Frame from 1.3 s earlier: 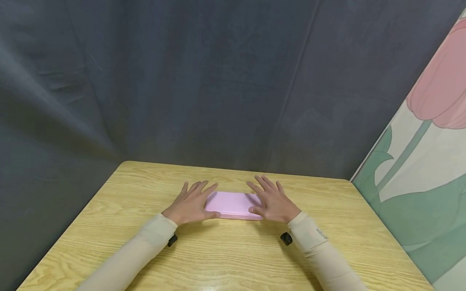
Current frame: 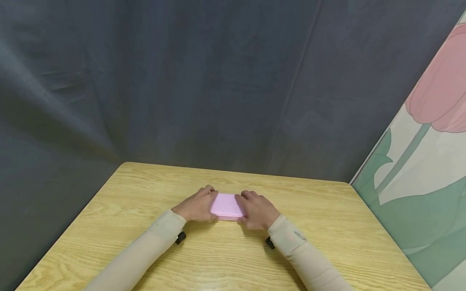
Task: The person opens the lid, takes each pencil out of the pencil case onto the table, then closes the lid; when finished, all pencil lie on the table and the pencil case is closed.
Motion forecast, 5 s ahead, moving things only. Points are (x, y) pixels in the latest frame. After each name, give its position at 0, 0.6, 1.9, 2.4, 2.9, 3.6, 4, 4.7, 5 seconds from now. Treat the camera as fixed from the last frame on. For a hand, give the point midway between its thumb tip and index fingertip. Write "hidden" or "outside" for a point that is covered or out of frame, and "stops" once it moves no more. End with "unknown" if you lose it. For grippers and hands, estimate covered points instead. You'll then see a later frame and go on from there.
pink pencil case: (229, 206) (232, 207) (233, 207) (235, 207) (235, 207) (236, 202) (235, 197) stops
right hand: (242, 208) (243, 209) (244, 210) (261, 209) (264, 201) (270, 192) stops

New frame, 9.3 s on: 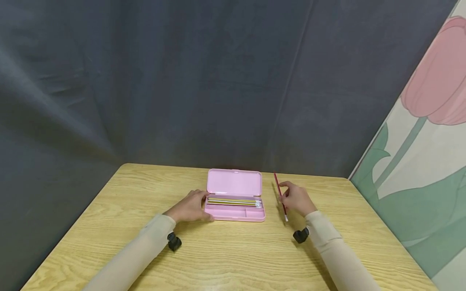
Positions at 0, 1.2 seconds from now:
right hand: (286, 192) (282, 201)

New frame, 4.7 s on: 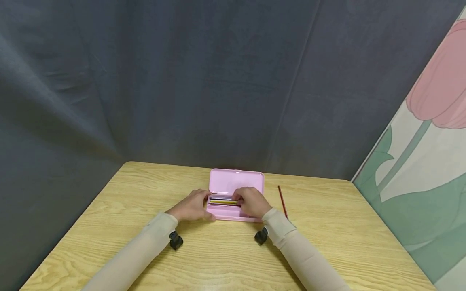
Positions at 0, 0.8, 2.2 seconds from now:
yellow pencil: (234, 202) (254, 185) (292, 206)
right hand: (241, 202) (258, 182) (296, 199)

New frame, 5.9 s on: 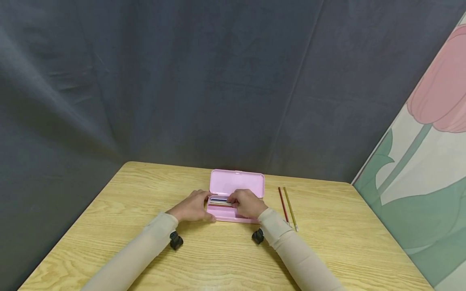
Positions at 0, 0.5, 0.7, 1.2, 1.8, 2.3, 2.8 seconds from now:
yellow pencil: hidden (231, 204) (232, 204) (235, 201) (251, 192) (271, 186) (295, 187)
right hand: (236, 204) (236, 205) (237, 205) (238, 200) (250, 186) (272, 178) (298, 179)

